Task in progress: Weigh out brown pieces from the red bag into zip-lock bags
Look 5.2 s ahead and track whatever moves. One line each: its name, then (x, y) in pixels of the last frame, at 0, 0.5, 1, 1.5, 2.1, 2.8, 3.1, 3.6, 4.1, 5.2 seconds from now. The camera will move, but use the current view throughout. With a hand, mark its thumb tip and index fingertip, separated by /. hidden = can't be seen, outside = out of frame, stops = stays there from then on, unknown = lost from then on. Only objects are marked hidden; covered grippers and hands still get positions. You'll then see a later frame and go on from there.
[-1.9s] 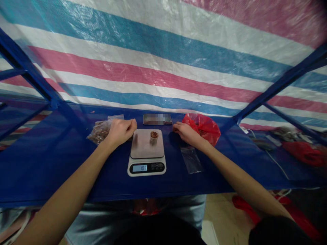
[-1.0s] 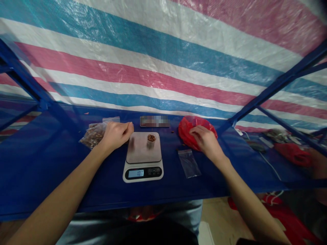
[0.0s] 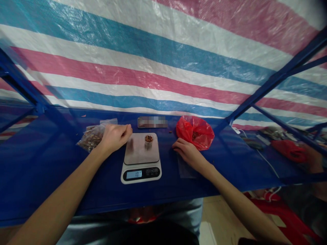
clear zip-lock bag: (186, 167) (186, 167) (186, 167) (186, 167) (186, 167) (186, 167) (186, 167) (186, 167) (177, 162) (137, 129)
left hand: (131, 128)/(128, 136) (131, 128)/(129, 136) (129, 125)/(126, 134) (130, 126)/(127, 136) (129, 125)/(124, 136) (129, 125)/(124, 135) (129, 125)/(124, 135) (129, 126)/(127, 135) (145, 127)/(148, 129) (137, 129)/(142, 123)
right hand: (175, 149)/(171, 150) (179, 131)/(175, 130) (193, 129)/(190, 130) (149, 140)/(147, 140) (152, 138)/(148, 146) (157, 131)/(154, 134) (199, 125)/(197, 126) (188, 157)/(189, 155) (184, 155)/(184, 157) (147, 149)/(149, 133)

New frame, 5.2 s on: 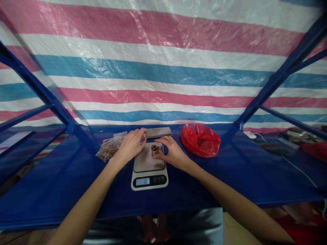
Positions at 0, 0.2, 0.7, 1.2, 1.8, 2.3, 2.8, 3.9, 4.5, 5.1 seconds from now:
small clear plastic cup: (155, 150) (156, 149) (154, 147) (152, 146) (175, 138) (169, 145) (172, 142) stops
clear zip-lock bag: (144, 140) (145, 142) (145, 146) (146, 147) (137, 142) (145, 142) (160, 145) (168, 155) (165, 155) (119, 137)
left hand: (144, 139)/(147, 134) (145, 143)/(147, 140) (147, 145)/(148, 142) (146, 147)/(149, 142) (145, 137)/(140, 131) (147, 132)/(147, 138) (163, 137)/(162, 143) (168, 144)/(166, 151) (166, 146)/(165, 151) (114, 127)/(113, 132)
right hand: (153, 157)/(154, 142) (153, 156)/(154, 148) (152, 153)/(156, 142) (151, 149)/(150, 143) (176, 135)/(173, 131) (171, 144)/(164, 141) (172, 141)/(171, 141) (169, 145)/(170, 155) (169, 146)/(168, 151) (200, 133)/(194, 133)

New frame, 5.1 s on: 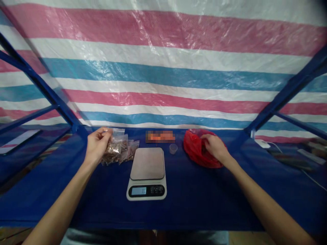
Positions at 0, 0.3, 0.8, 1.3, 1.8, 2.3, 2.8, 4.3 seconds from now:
clear zip-lock bag: (117, 143) (125, 146) stops
left hand: (113, 131)/(112, 135) (119, 134)/(118, 134) (127, 136)/(131, 134) (126, 136)/(130, 133) (124, 135)/(128, 132) (128, 137)/(132, 134) (126, 136)/(130, 132) (129, 136)/(132, 133)
right hand: (204, 140)/(198, 139) (201, 144)/(193, 137) (202, 140)/(195, 140) (203, 136)/(199, 136) (195, 132)/(195, 132) (171, 145)/(170, 145) (172, 144)/(171, 144) (176, 143)/(172, 142)

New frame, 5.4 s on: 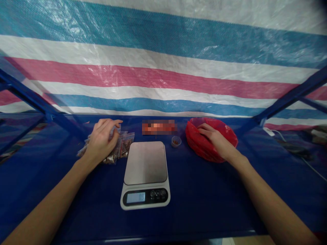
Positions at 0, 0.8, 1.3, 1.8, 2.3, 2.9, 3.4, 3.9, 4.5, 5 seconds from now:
left hand: (117, 129)/(123, 124) (117, 129)/(123, 123) (119, 130)/(125, 124) (121, 132)/(127, 124) (122, 132)/(128, 129) (122, 132)/(129, 127) (123, 133)/(129, 131) stops
right hand: (203, 136)/(190, 133) (204, 143)/(192, 139) (213, 129)/(204, 129) (184, 135)/(179, 138) (176, 138)/(173, 139) (180, 139)/(172, 139) (179, 140)/(171, 136) (184, 134)/(176, 133) (170, 148)/(167, 137) (170, 147)/(166, 148)

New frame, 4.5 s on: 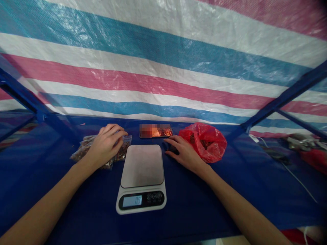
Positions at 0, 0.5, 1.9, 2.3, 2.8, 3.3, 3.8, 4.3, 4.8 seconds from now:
right hand: (167, 152)/(163, 141) (167, 150)/(162, 152) (175, 139)/(170, 138) (169, 145)/(165, 146) (174, 147)/(173, 149) (202, 135)/(197, 136) (196, 141)/(186, 138) (198, 136)/(191, 136) (187, 139)/(186, 136)

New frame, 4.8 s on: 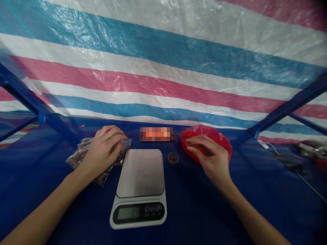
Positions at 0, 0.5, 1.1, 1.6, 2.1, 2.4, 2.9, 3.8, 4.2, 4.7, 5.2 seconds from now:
right hand: (190, 144)/(189, 140) (172, 153)/(171, 149) (172, 156)/(172, 152) (178, 153)/(177, 148) (177, 154)/(174, 148) (177, 155)/(174, 153) (178, 155)/(173, 155) (198, 147)/(190, 145) (207, 147)/(195, 142) (206, 143)/(196, 143) (205, 133)/(199, 130)

